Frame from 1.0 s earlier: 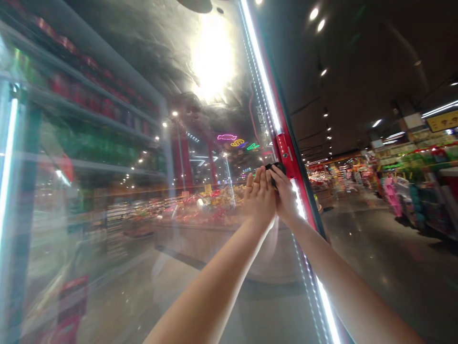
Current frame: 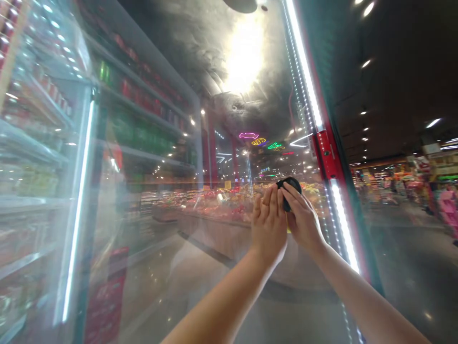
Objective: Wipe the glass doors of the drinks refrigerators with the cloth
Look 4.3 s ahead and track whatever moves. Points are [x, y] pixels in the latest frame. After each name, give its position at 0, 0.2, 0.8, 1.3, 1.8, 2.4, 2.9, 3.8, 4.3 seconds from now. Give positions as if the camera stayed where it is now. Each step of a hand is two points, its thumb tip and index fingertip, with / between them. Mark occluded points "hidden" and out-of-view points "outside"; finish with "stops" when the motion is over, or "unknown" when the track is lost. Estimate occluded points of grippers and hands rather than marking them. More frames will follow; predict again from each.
black and yellow cleaning cloth: [286, 195] [265, 180] [229, 185] [214, 186] [202, 196] [161, 200] [138, 209] [53, 236] [11, 230]
left hand: [280, 214]/[281, 191] [261, 198]/[260, 176] [224, 208]/[223, 181] [209, 212]/[205, 184] [197, 221]/[193, 192] [152, 231]/[151, 199] [128, 243]/[128, 210] [37, 278]/[41, 241] outside/[18, 236]
right hand: [289, 208]/[279, 188] [265, 194]/[257, 173] [232, 199]/[219, 178] [218, 202]/[201, 179] [207, 209]/[187, 188] [159, 216]/[139, 194] [135, 222]/[120, 206] [30, 258]/[13, 242] outside

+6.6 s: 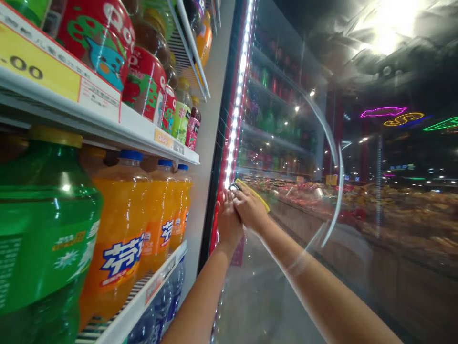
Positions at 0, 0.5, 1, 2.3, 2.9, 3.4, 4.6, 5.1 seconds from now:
black and yellow cleaning cloth: [240, 193] [272, 183] [326, 204] [392, 217] [407, 204] outside outside outside
left hand: [235, 207]/[235, 188] [264, 200]/[263, 182] [314, 225]/[316, 201] [372, 244]/[390, 219] [385, 230]/[403, 205] outside outside outside
right hand: [235, 200]/[230, 195] [268, 198]/[260, 183] [324, 224]/[318, 202] [399, 247]/[391, 217] [410, 233]/[397, 201] outside outside outside

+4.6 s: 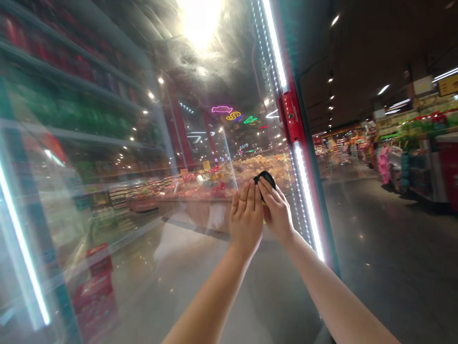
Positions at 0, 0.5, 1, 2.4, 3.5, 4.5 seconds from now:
black and yellow cleaning cloth: [263, 186] [263, 195] [262, 182] [285, 178] [285, 204] [295, 195]
left hand: [255, 206]/[259, 184] [257, 220]/[260, 197] [259, 207]/[262, 186] [282, 205]/[287, 184] [272, 225]/[278, 205] [289, 219]/[294, 200]
right hand: [263, 201]/[256, 181] [265, 211]/[256, 193] [267, 198]/[256, 180] [287, 187]/[279, 171] [291, 217]/[283, 196] [301, 206]/[288, 196]

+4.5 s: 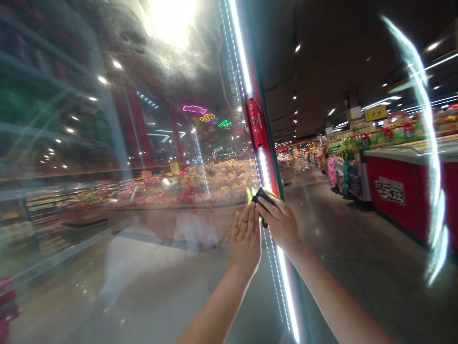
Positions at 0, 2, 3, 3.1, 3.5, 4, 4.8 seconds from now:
black and yellow cleaning cloth: [260, 204] [258, 207] [235, 217] [225, 209] [218, 230] [195, 246] [169, 233]
left hand: [255, 229]/[259, 209] [248, 223]/[253, 201] [225, 248]/[229, 224] [215, 240]/[218, 215] [210, 265]/[211, 238] [189, 291]/[189, 258] [163, 278]/[163, 243]
right hand: [267, 215]/[254, 205] [254, 219]/[255, 199] [236, 232]/[230, 214] [223, 225]/[218, 206] [223, 244]/[209, 229] [203, 262]/[183, 250] [171, 252]/[145, 235]

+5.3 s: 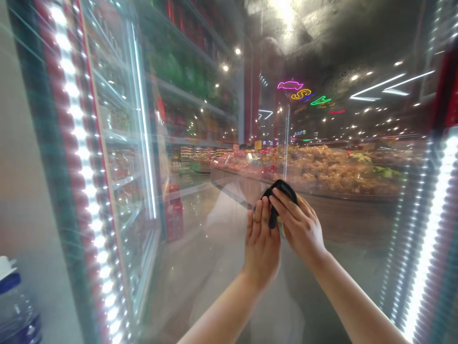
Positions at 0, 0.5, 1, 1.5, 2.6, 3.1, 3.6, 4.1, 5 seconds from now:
black and yellow cleaning cloth: [278, 201] [265, 207] [239, 212] [218, 207] [189, 195] [170, 186] [162, 179] [160, 174] [140, 215]
left hand: [270, 229]/[275, 207] [264, 235]/[262, 213] [241, 243]/[234, 220] [220, 236]/[212, 213] [191, 223]/[183, 202] [175, 214]/[163, 192] [164, 206]/[154, 184] [164, 204]/[154, 185] [148, 241]/[139, 220]
right hand: [282, 213]/[269, 196] [270, 220]/[254, 206] [241, 228]/[224, 215] [216, 224]/[199, 208] [184, 212]/[169, 196] [166, 202]/[150, 187] [158, 193]/[140, 176] [154, 188]/[140, 177] [132, 229]/[116, 224]

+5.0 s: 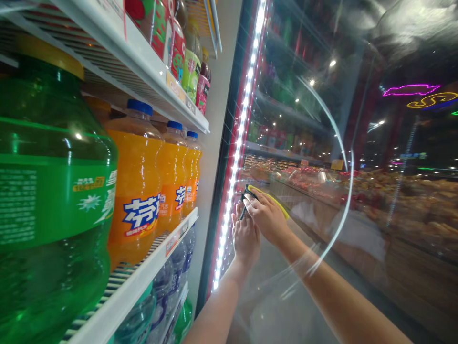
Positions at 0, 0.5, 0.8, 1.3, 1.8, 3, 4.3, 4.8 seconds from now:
black and yellow cleaning cloth: [253, 200] [246, 192] [258, 201] [254, 227] [250, 228] [323, 271] [437, 293] outside
left hand: [253, 222]/[251, 203] [246, 214]/[244, 197] [254, 225]/[251, 206] [253, 250]/[251, 231] [251, 251]/[250, 234] [311, 292]/[315, 269] [392, 315]/[418, 293] [423, 343]/[449, 320]
right hand: [249, 208]/[240, 201] [237, 202]/[233, 197] [251, 210]/[244, 200] [249, 233]/[240, 225] [244, 238]/[236, 227] [324, 284]/[315, 262] [432, 315]/[431, 284] outside/[456, 308]

